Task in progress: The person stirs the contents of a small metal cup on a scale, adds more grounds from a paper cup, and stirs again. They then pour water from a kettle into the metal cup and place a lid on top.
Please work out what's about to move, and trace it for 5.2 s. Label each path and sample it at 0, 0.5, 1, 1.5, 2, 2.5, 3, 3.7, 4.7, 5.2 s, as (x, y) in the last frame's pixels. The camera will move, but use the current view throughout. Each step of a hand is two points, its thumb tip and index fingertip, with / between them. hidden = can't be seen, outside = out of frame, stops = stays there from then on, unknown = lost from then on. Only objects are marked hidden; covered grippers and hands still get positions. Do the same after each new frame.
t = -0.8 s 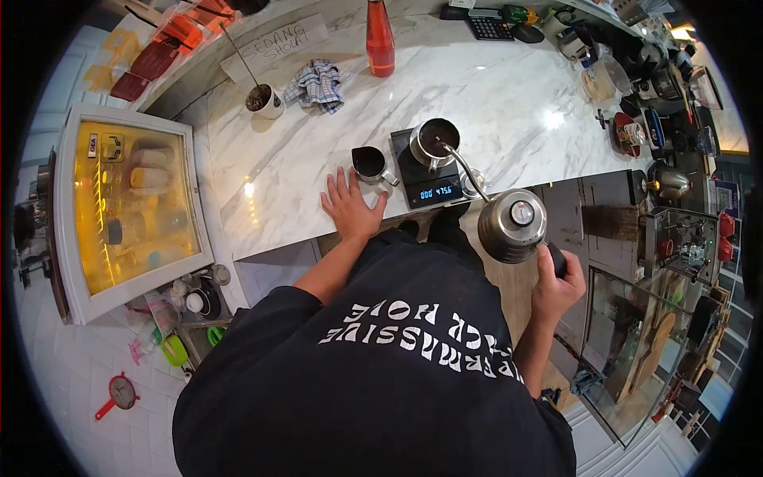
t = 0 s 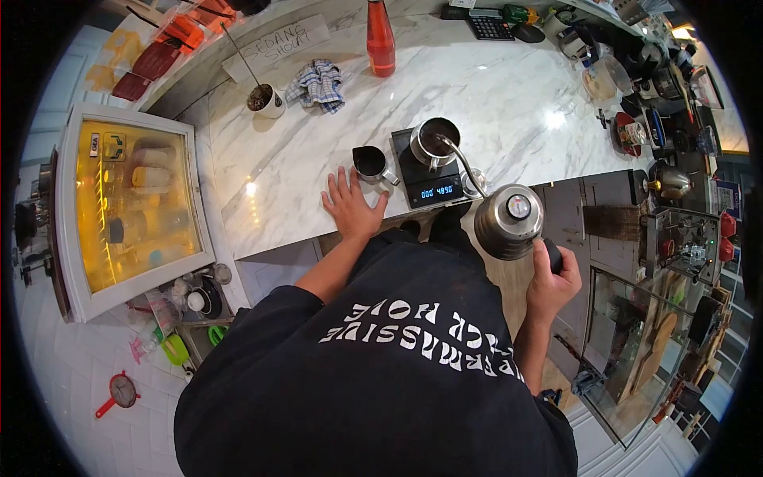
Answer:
steel gooseneck kettle: (509, 222) (507, 227) (508, 229) (512, 227) (502, 226) (511, 228) (504, 219) (513, 161) (490, 117) (488, 123)
right hand: (540, 242)/(544, 250) (539, 248)/(544, 257) (539, 250)/(544, 258) (543, 249)/(546, 257) (534, 247)/(539, 256) (543, 251)/(547, 258) (544, 246)/(545, 251) (550, 178)/(551, 182) (521, 127)/(522, 133) (518, 146)/(535, 144)

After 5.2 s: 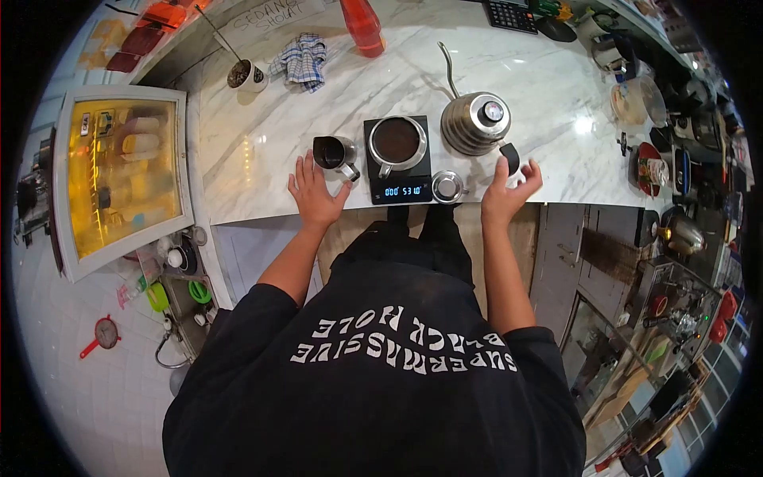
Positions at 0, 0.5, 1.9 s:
small round metal lid: (446, 186) (446, 187) (470, 190)
right hand: (501, 160)/(525, 160) (443, 204)/(458, 183) (486, 205)/(474, 207)

